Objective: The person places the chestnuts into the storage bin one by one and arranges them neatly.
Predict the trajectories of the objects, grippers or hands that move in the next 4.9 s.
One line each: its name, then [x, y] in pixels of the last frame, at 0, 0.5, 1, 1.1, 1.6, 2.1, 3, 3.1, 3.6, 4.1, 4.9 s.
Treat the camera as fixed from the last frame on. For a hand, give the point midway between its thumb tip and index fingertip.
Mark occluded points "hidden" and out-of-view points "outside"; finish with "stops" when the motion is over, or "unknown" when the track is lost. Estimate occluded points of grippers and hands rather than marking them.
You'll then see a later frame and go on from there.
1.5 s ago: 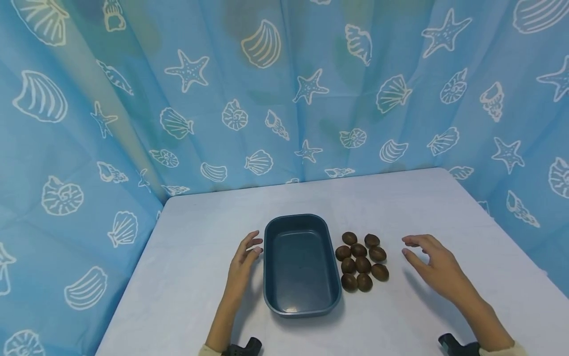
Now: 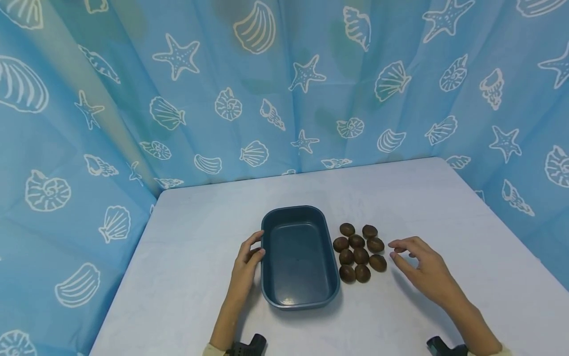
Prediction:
brown chestnut: [378, 263] [378, 263] [378, 263] [378, 263] [378, 262] [380, 263] [364, 246] [361, 244] [346, 230] [322, 221] [298, 214]
right hand: [390, 247] [386, 252] [384, 257] [383, 258] [380, 259] [381, 260] [366, 246] [363, 244] [349, 231] [325, 221] [302, 215]

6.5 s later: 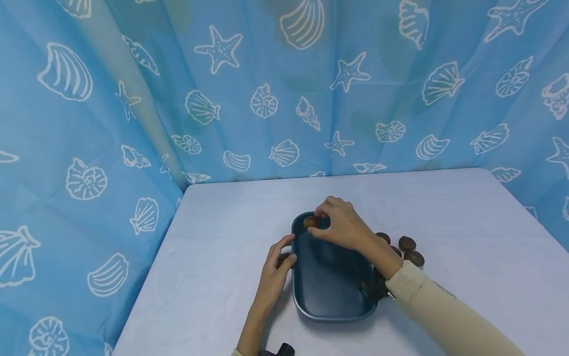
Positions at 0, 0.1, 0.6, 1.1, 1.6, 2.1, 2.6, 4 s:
brown chestnut: [312, 222] [312, 223] [309, 226] [308, 232] [309, 236] stops
right hand: [316, 222] [315, 223] [314, 226] [312, 231] [314, 235] [314, 234] [312, 228] [409, 244]

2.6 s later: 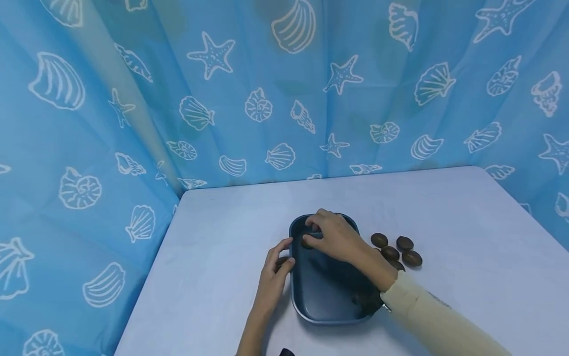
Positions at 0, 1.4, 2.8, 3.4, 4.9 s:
brown chestnut: [412, 258] [412, 258] [412, 258] [414, 257] [363, 237]
right hand: [308, 230] [406, 244] [414, 257] [413, 257] [364, 238]

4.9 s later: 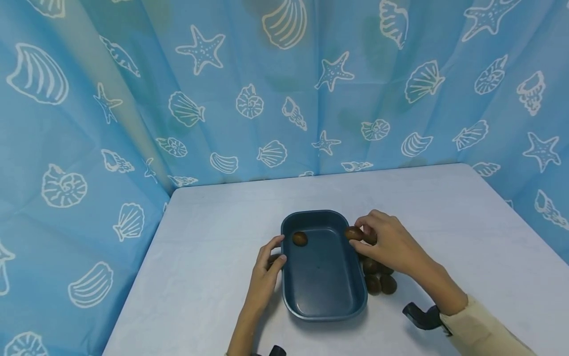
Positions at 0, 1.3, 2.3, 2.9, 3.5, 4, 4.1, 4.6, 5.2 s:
brown chestnut: [354, 233] [318, 220] [310, 217] [310, 223] [312, 229] [317, 231] stops
right hand: [355, 235] [322, 221] [313, 218] [313, 225] [317, 230] [317, 228] [316, 223] [335, 212] [362, 211]

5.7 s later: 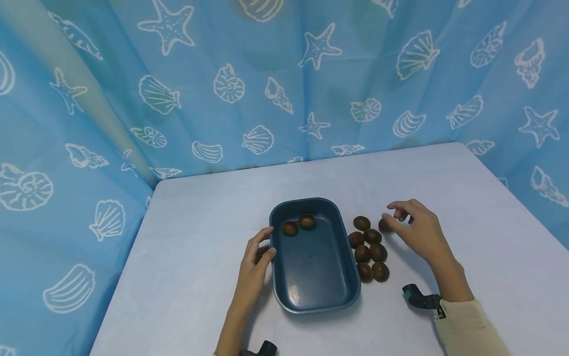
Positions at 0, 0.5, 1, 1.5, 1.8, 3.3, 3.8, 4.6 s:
brown chestnut: [386, 224] [386, 224] [388, 224] [389, 223] [383, 223] [329, 221] [312, 220] [290, 222]
right hand: [385, 209] [394, 219] [390, 225] [390, 223] [384, 223] [331, 222] [315, 222] [294, 222]

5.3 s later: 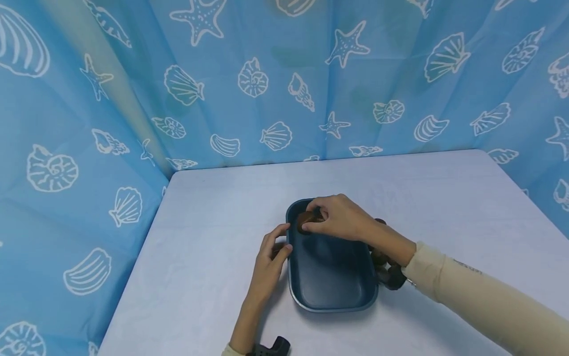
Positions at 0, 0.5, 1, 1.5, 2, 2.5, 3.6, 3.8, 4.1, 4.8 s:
brown chestnut: [305, 220] [302, 225] [307, 233] [308, 239] stops
right hand: [309, 220] [304, 225] [310, 234] [313, 240] [314, 223] [339, 213] [391, 229] [397, 234] [402, 248] [402, 269]

